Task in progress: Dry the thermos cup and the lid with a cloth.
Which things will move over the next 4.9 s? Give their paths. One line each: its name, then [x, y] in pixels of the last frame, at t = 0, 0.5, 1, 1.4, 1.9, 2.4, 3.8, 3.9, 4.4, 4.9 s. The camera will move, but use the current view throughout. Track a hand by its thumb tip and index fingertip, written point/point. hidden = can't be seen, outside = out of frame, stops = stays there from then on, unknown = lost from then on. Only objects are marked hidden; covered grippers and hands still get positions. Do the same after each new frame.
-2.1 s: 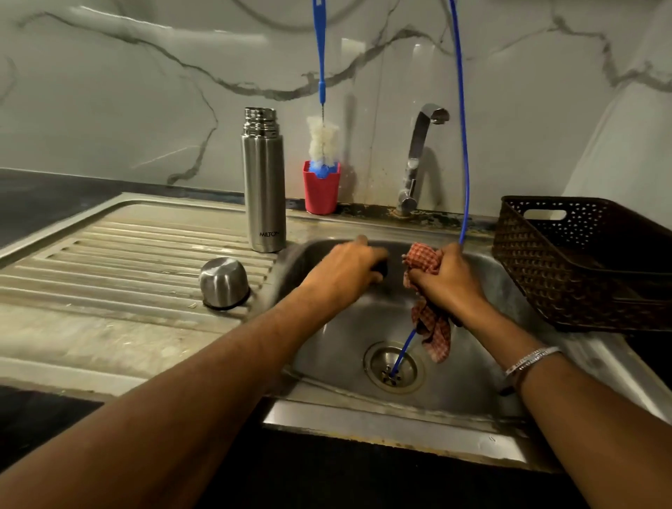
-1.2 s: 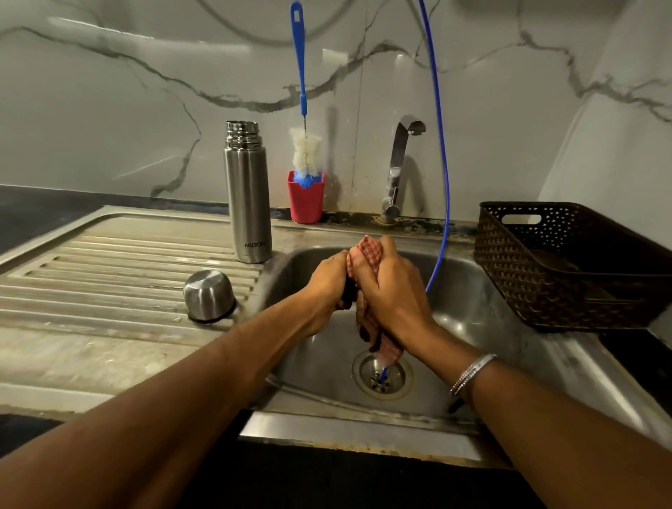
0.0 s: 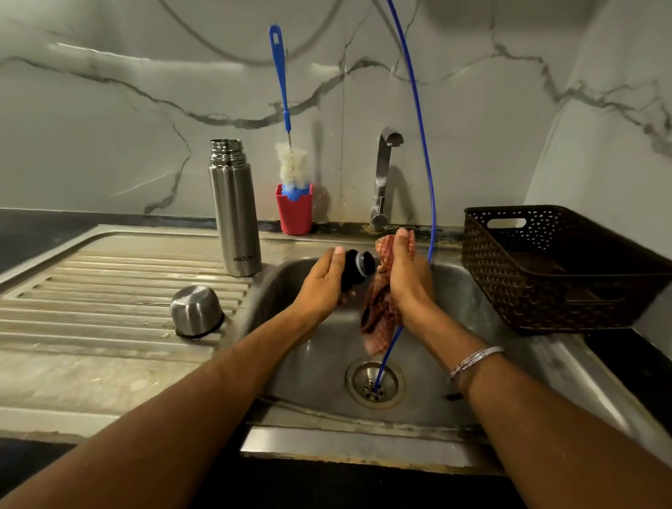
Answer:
black thermos stopper lid: [357, 268] [367, 268] [351, 283] [364, 265] [349, 264] [355, 276] [360, 274] [362, 266] [348, 265] [337, 282]
red checkered cloth: [382, 292] [383, 309] [376, 284] [375, 280] [375, 279] [374, 304] [357, 323] [352, 317] [367, 290] [343, 252]
left hand: [342, 251]/[356, 260] [369, 274]/[349, 237] [362, 295]/[348, 224] [361, 263]/[345, 231] [338, 259]/[343, 261] [348, 254]/[354, 266] [353, 243]/[347, 265] [352, 236]/[344, 258] [327, 256]/[345, 276] [326, 270]/[344, 287]
right hand: [402, 227]/[379, 253] [392, 238]/[380, 262] [360, 252]/[358, 249] [363, 249]/[366, 240] [375, 236]/[363, 229] [361, 244]/[349, 239] [359, 248]/[336, 266] [365, 246]/[338, 263] [376, 229]/[367, 267] [336, 240]/[343, 256]

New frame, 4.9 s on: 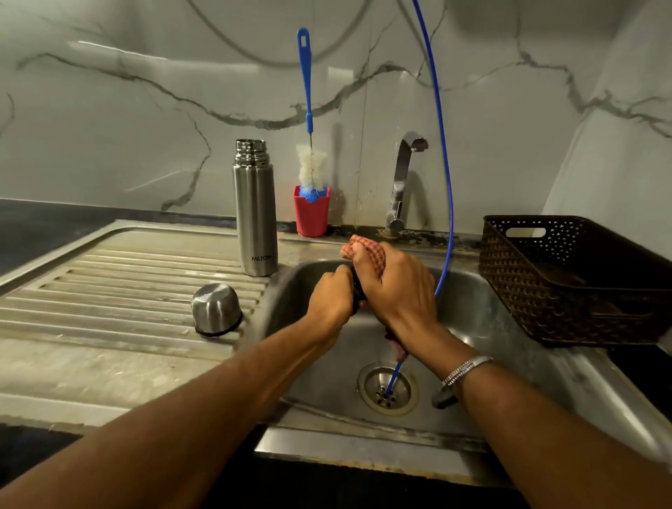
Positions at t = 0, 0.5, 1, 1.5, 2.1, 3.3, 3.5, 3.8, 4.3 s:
black thermos stopper lid: [356, 285] [368, 288] [364, 281] [372, 259] [375, 258] [298, 268] [247, 269] [241, 276] [238, 279]
red checkered cloth: [364, 255] [376, 310] [373, 317] [400, 299] [377, 307] [381, 338] [377, 338] [376, 343] [376, 337]
small steel thermos cup: [216, 310] [216, 310] [216, 310] [216, 310] [216, 310] [216, 310] [216, 310] [216, 310] [222, 295]
left hand: [345, 272]/[362, 290] [348, 249]/[364, 282] [350, 246]/[358, 262] [371, 268]/[360, 264] [373, 277]/[361, 249] [312, 282]/[298, 252] [254, 282]/[249, 252] [253, 292]/[244, 257] [247, 315]/[227, 278]
right hand: [359, 243]/[363, 259] [376, 245]/[359, 277] [365, 246]/[350, 280] [387, 255]/[384, 266] [398, 260]/[363, 269] [370, 347]/[378, 334] [363, 344]/[372, 326] [367, 351]/[371, 323] [364, 342]/[368, 317]

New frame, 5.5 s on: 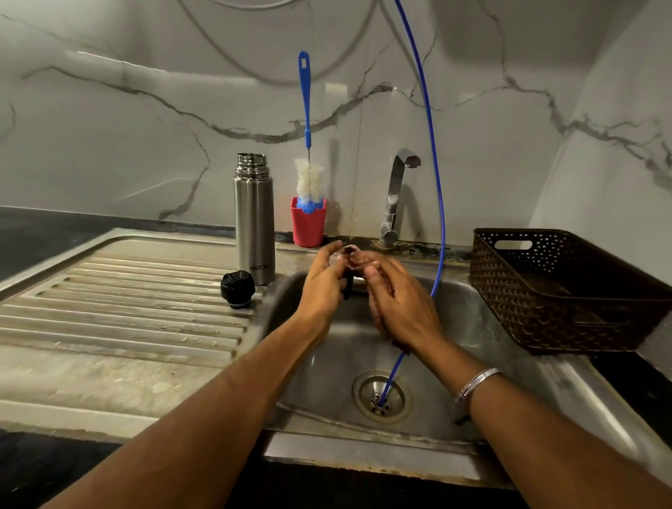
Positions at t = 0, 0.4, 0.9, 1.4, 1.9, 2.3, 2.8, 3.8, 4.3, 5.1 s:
red checkered cloth: [362, 261] [380, 316] [350, 275] [386, 321] [374, 268] [365, 287] [376, 287] [373, 262] [390, 288] hidden
small steel thermos cup: [350, 269] [351, 280] [342, 291] [352, 275] [361, 299] hidden hidden [364, 286] [370, 284] [380, 322]
left hand: [341, 260]/[346, 248] [307, 232]/[348, 222] [318, 225]/[327, 224] [337, 232]/[339, 244] [327, 246]/[367, 268] [329, 231]/[360, 250] [345, 231]/[366, 233] [334, 228]/[353, 237] [322, 233]/[352, 246] [370, 248]/[379, 260]
right hand: [371, 266]/[362, 247] [374, 267]/[360, 251] [359, 287]/[344, 265] [374, 272]/[372, 268] [369, 284]/[374, 246] [349, 291]/[357, 257] [367, 263]/[369, 258] [382, 245]/[368, 253] [402, 251]/[382, 261] [371, 263]/[375, 295]

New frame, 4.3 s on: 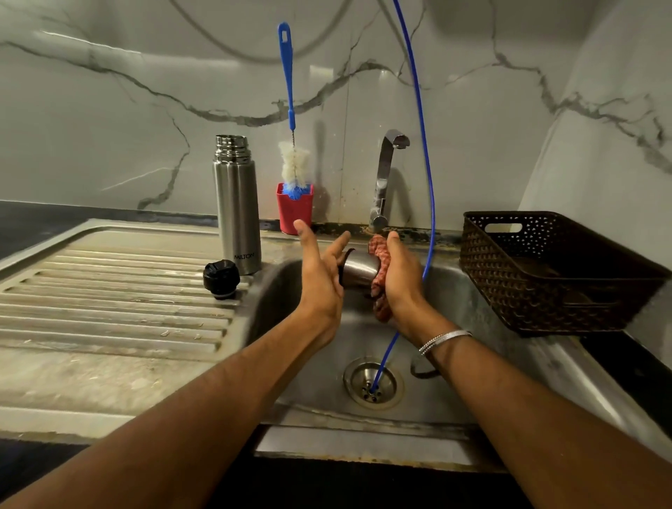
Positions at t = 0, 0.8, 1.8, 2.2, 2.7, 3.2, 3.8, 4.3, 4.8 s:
red checkered cloth: [380, 274] hidden [382, 256] [387, 290] [401, 292] [396, 279] [374, 272] [367, 285] [370, 291]
small steel thermos cup: [359, 269] [368, 308] [361, 266] [367, 261] [375, 255] [344, 255] [342, 284] [357, 297] [347, 294]
left hand: [307, 217]/[341, 231] [358, 231]/[368, 245] [293, 219]/[307, 234] [378, 240]/[348, 208] [393, 285]/[371, 226] [362, 273]/[339, 231] [365, 301]/[346, 271] [368, 317]/[365, 281] [359, 316]/[353, 273]
right hand: [392, 235]/[371, 246] [360, 248]/[365, 281] [393, 230]/[372, 239] [377, 229]/[368, 256] [383, 234]/[357, 244] [383, 275]/[373, 270] [369, 277]/[376, 256] [356, 298]/[360, 291] [361, 298]/[360, 279]

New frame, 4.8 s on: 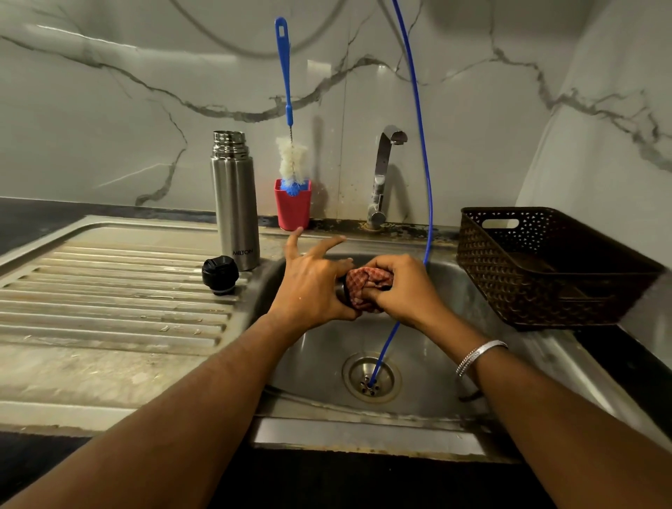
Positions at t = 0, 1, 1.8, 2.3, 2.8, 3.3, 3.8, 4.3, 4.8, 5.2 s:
red checkered cloth: [368, 287] [360, 302] [357, 305] [370, 292] [370, 274] [392, 259] [378, 263] [379, 229] [411, 266] [421, 263]
small steel thermos cup: [344, 290] [338, 301] [339, 299] [353, 299] [353, 276] [348, 255] [355, 267] [352, 234] [392, 249] [395, 271]
left hand: [356, 312]/[350, 269] [359, 324]/[360, 283] [359, 322]/[359, 281] [351, 313]/[360, 269] [348, 285]/[355, 243] [338, 245]/[345, 250] [345, 255]/[356, 259] [337, 237]/[358, 234] [369, 236]/[386, 234] [394, 289]/[403, 249]
right hand: [358, 293]/[357, 275] [359, 314]/[347, 296] [355, 307]/[345, 294] [373, 292]/[366, 295] [375, 278]/[359, 279] [393, 247]/[393, 241] [365, 251]/[367, 220] [370, 244]/[391, 199] [411, 241]/[400, 232] [419, 251]/[428, 234]

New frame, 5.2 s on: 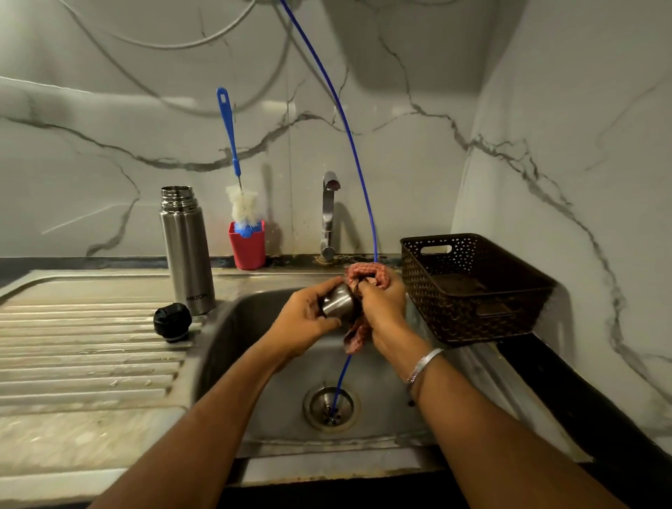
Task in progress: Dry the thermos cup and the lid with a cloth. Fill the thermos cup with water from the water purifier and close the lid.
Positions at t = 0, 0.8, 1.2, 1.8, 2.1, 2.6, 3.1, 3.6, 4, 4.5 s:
red checkered cloth: [363, 294] [446, 282] [456, 285] [456, 285] [456, 285] [456, 285] [456, 285] hidden hidden hidden
small steel thermos cup: [339, 303] [348, 302] [298, 270] [159, 366] [159, 366] [159, 366] hidden hidden hidden hidden
steel Milton thermos bottle: [187, 251] [187, 251] [187, 251] [187, 251] [189, 251] [277, 174] outside outside outside outside
left hand: [339, 321]/[344, 283] [367, 319]/[348, 272] [306, 271]/[299, 249] [146, 363]/[143, 308] [176, 262]/[184, 246] [236, 165]/[256, 169] outside outside outside outside
right hand: [360, 283]/[366, 268] [452, 286]/[450, 279] [305, 250]/[298, 265] [157, 301]/[191, 329] [177, 241]/[210, 210] [247, 137]/[290, 111] outside outside outside outside

